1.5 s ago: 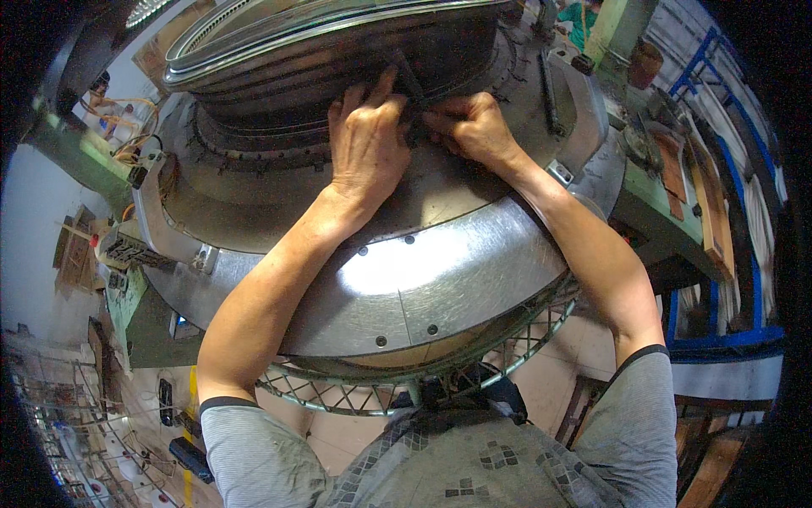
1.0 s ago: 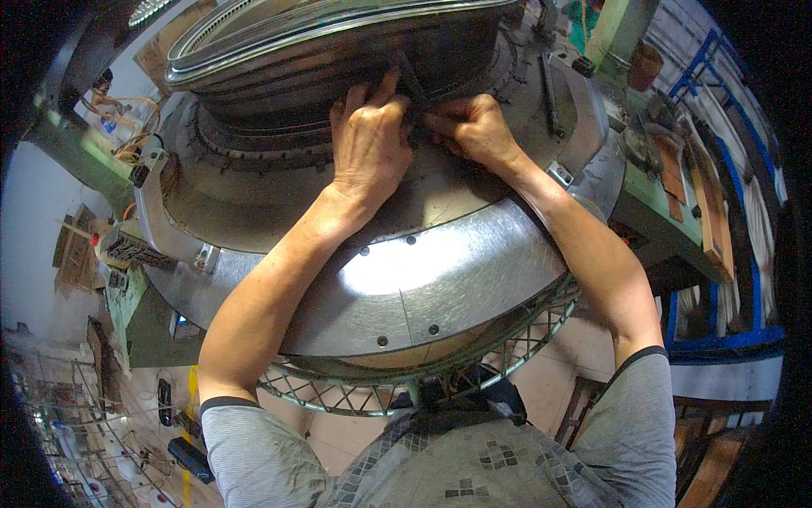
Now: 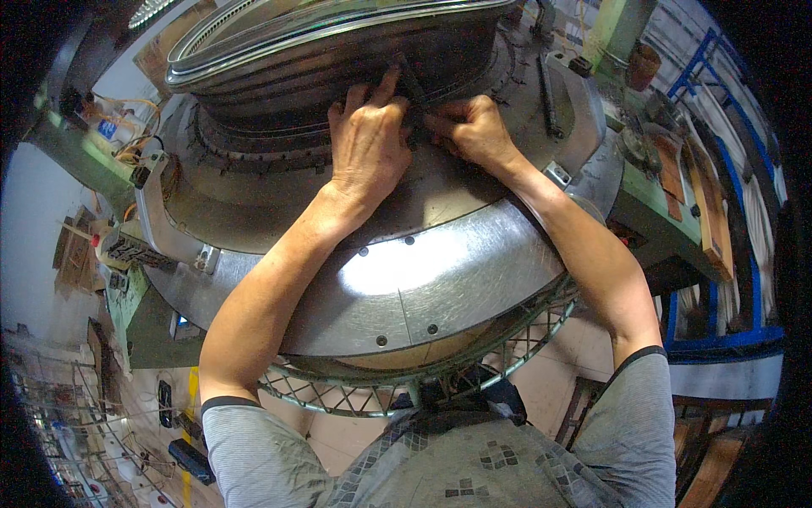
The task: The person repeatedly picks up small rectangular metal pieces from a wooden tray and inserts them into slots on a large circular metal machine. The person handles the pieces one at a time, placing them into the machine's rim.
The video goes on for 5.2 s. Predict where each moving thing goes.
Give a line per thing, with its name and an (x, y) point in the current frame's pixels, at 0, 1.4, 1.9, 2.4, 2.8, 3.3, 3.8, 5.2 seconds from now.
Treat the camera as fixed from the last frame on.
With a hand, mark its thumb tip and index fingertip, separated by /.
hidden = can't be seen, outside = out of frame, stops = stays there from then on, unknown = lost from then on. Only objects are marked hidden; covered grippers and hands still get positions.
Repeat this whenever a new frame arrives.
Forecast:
thin bunch of metal needles: (414, 90) (414, 90) (413, 90) (414, 90) (414, 91) (414, 92) (414, 92) (396, 83)
left hand: (395, 132)/(402, 114) (394, 130)/(401, 111) (393, 130)/(402, 109) (389, 131)/(394, 113) (388, 133)/(391, 114) (380, 130)/(389, 119) (381, 131)/(391, 114) (382, 120)/(352, 95)
right hand: (426, 116)/(426, 123) (429, 120)/(427, 120) (436, 123)/(430, 120) (433, 124)/(428, 120) (430, 120)/(428, 121) (429, 119)/(428, 120) (427, 118)/(430, 119) (393, 78)/(408, 74)

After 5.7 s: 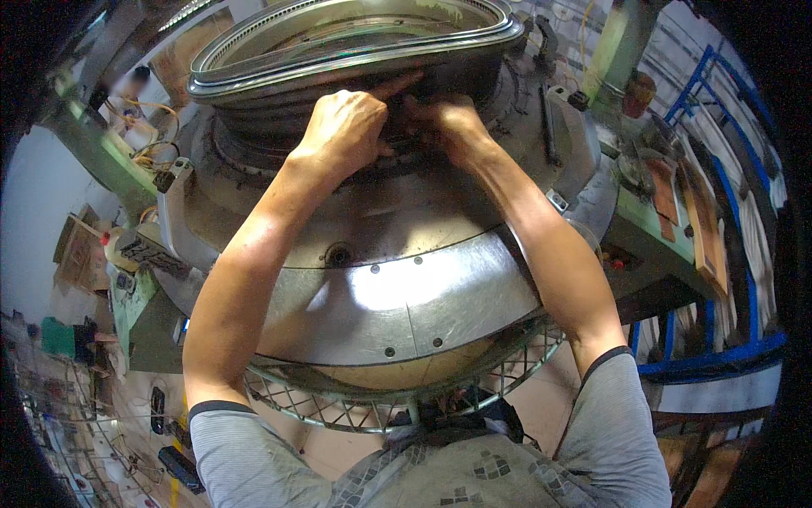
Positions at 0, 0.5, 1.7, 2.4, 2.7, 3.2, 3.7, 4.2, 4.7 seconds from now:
wide stack of metal needles: hidden hidden hidden hidden (696, 258) (698, 254) (705, 247) (724, 239) (733, 290)
left hand: (382, 147)/(361, 130) (358, 150)/(346, 137) (603, 320)/(603, 307) (631, 274)/(618, 262) (631, 271)/(615, 261) (634, 280)/(621, 267) (709, 248)/(697, 224) (723, 236)/(722, 219) (729, 300)/(731, 255)
right hand: (406, 94)/(402, 99) (415, 89)/(407, 91) (579, 381)/(576, 378) (719, 272)/(717, 267) (700, 261)/(698, 255) (703, 263)/(703, 256) (709, 254)/(710, 248) (726, 252)/(731, 245) (734, 297)/(739, 282)

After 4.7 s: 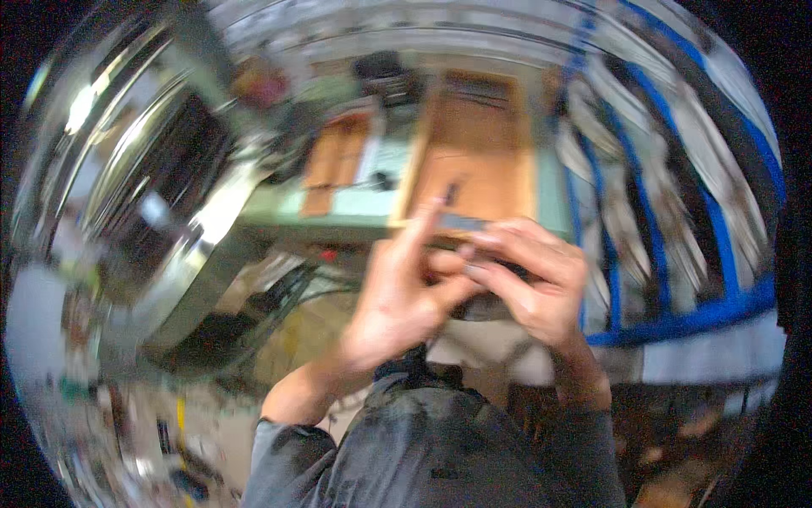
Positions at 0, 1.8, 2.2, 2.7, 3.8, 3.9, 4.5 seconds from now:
wide stack of metal needles: (467, 254) (211, 393) (214, 388) (168, 373) (144, 351) (142, 352) (147, 334)
left hand: (471, 277)/(445, 185) (202, 398)/(201, 380) (196, 390)/(199, 372) (146, 377)/(152, 362) (127, 356)/(127, 340) (126, 357)/(125, 340) (127, 344)/(127, 328)
right hand: (472, 269)/(469, 233) (327, 285)/(341, 266) (341, 260)/(350, 243) (374, 240)/(373, 239) (419, 230)/(418, 220) (413, 230)/(418, 220) (141, 372)/(139, 363)

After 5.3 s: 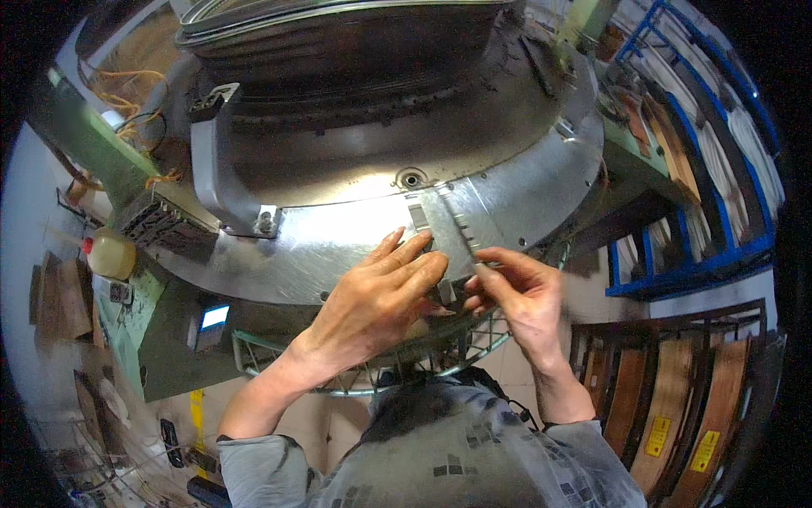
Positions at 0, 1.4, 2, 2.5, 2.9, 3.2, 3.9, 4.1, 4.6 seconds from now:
thin bunch of metal needles: (464, 239) (385, 62) stops
left hand: (426, 292)/(433, 250) (353, 85)/(360, 74) (368, 107)/(371, 85) (368, 109)/(373, 88) stops
right hand: (478, 268)/(473, 249) (391, 82)/(386, 82) (391, 78)/(391, 71) (399, 81)/(391, 72) (393, 78)/(392, 71) (401, 82)/(393, 72) (393, 77)/(393, 71) stops

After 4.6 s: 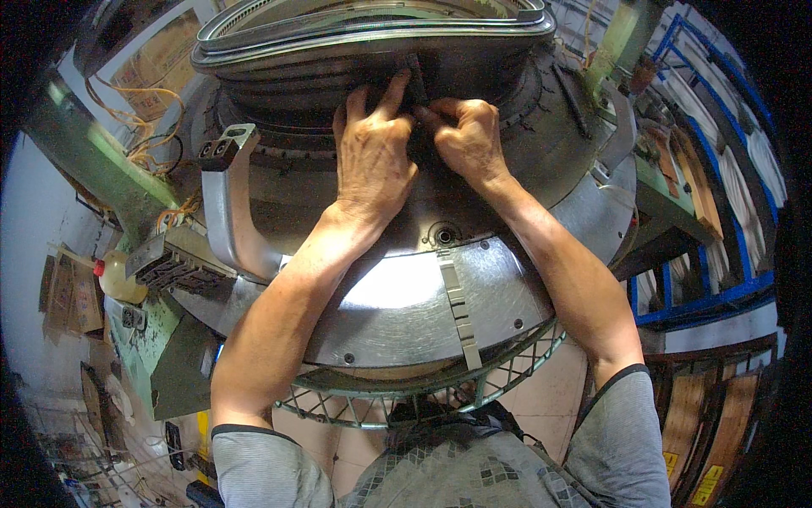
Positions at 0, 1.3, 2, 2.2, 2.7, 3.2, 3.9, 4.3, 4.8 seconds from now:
thin bunch of metal needles: (420, 94) (421, 93) (422, 92) (422, 93) (422, 92) (424, 91) (411, 101) (409, 109) (412, 100)
left hand: (402, 153)/(410, 127) (404, 157)/(411, 126) (401, 157)/(410, 132) (400, 156)/(409, 130) (397, 156)/(410, 131) (394, 152)/(410, 129) (357, 134)/(352, 142) (351, 129)/(345, 137) (341, 114)/(339, 118)
right hand: (424, 113)/(427, 106) (426, 113)/(429, 107) (425, 112)/(429, 107) (426, 112)/(428, 106) (427, 112)/(430, 104) (435, 121)/(435, 115) (406, 129)/(416, 130) (415, 148)/(421, 150) (413, 135)/(423, 138)

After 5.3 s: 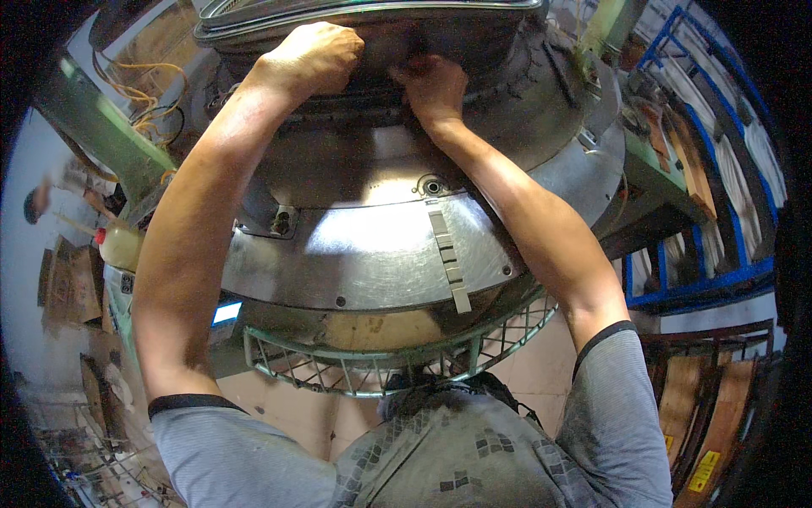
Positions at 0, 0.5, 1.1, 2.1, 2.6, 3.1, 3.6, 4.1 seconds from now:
thin bunch of metal needles: hidden hidden hidden hidden hidden (479, 251) (425, 92) (412, 79)
left hand: (337, 63)/(336, 64) (338, 65)/(340, 65) (343, 64)/(356, 60) (356, 117)/(366, 96) (392, 208)/(424, 179) (426, 284)/(445, 252) (427, 90)/(418, 83) (409, 76)/(408, 69)
right hand: (385, 72)/(405, 71) (387, 69)/(410, 69) (399, 56)/(414, 56) (404, 69)/(434, 69) (485, 255)/(495, 257) (487, 283)/(491, 265) (439, 125)/(440, 110) (415, 96)/(412, 104)

